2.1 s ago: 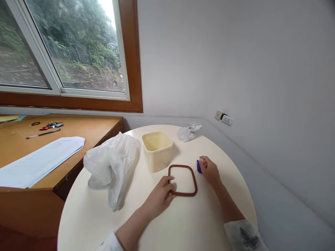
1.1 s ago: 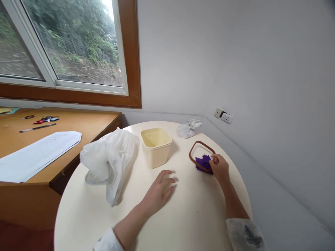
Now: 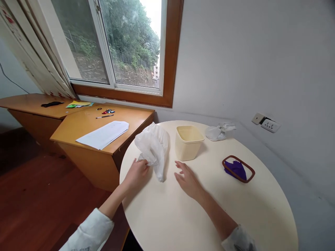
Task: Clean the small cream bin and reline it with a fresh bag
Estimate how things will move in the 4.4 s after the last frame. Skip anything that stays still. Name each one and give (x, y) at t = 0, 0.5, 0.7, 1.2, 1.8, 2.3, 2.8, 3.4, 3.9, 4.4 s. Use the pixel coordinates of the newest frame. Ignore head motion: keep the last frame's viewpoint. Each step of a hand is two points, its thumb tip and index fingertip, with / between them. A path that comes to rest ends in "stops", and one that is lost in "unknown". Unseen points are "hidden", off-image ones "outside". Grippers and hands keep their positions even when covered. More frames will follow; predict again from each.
large white plastic bag: (153, 148) (154, 155) (162, 157) (184, 167) (194, 176) (202, 154) (219, 122) (207, 120) (198, 124) (200, 118)
left hand: (149, 165)/(150, 168) (177, 181)/(181, 178) (163, 175)/(163, 160) (155, 173)/(160, 173) (162, 180)/(166, 181) (168, 139)/(171, 138) (191, 124)/(190, 119) (187, 120)/(186, 123) (195, 126)/(190, 121) (190, 113)/(184, 117)
right hand: (177, 175)/(175, 163) (169, 173)/(167, 168) (179, 167)/(178, 165) (205, 170)/(201, 166) (186, 194)/(184, 165) (235, 170)/(232, 165) (257, 116)/(248, 112) (226, 106)/(222, 106) (189, 120)/(190, 119) (211, 116)/(203, 112)

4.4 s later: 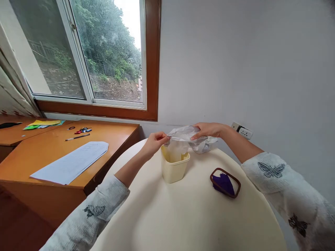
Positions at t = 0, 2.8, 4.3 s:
large white plastic bag: (183, 139) (172, 167) (178, 176)
left hand: (172, 138)/(167, 143) (154, 156)/(150, 149) (179, 176)/(174, 179)

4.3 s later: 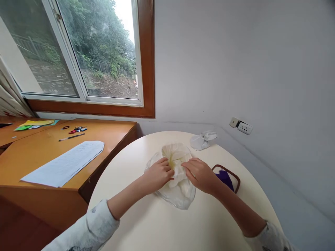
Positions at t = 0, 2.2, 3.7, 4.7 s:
large white plastic bag: (174, 177) (178, 189) (178, 196) (171, 185)
left hand: (175, 177)/(170, 180) (167, 193)/(168, 196) (172, 189)/(161, 184) (169, 158)/(169, 160)

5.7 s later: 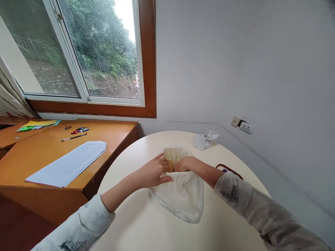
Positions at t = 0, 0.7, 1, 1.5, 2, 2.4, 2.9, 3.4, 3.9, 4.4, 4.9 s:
brown bin rim ring: (230, 174) (230, 174) (230, 174) (233, 179) (240, 171) (191, 159) (177, 163) (179, 161) (179, 161) (184, 158) (187, 190)
left hand: (173, 181)/(168, 179) (176, 181)/(166, 178) (175, 182)/(172, 151) (179, 187)/(160, 159) (167, 189)/(154, 161) (157, 164)/(155, 147) (164, 166)/(165, 152) (165, 165)/(166, 151) (166, 166)/(167, 151) (168, 172)/(167, 151) (166, 161)/(168, 157)
right hand: (174, 174)/(177, 174) (184, 179)/(187, 179) (206, 163)/(202, 161) (232, 193)/(229, 191) (239, 183)/(236, 179) (200, 168)/(194, 165) (188, 173)/(183, 170) (191, 163)/(187, 153) (192, 163)/(187, 154) (197, 158)/(196, 145) (192, 161)/(184, 150)

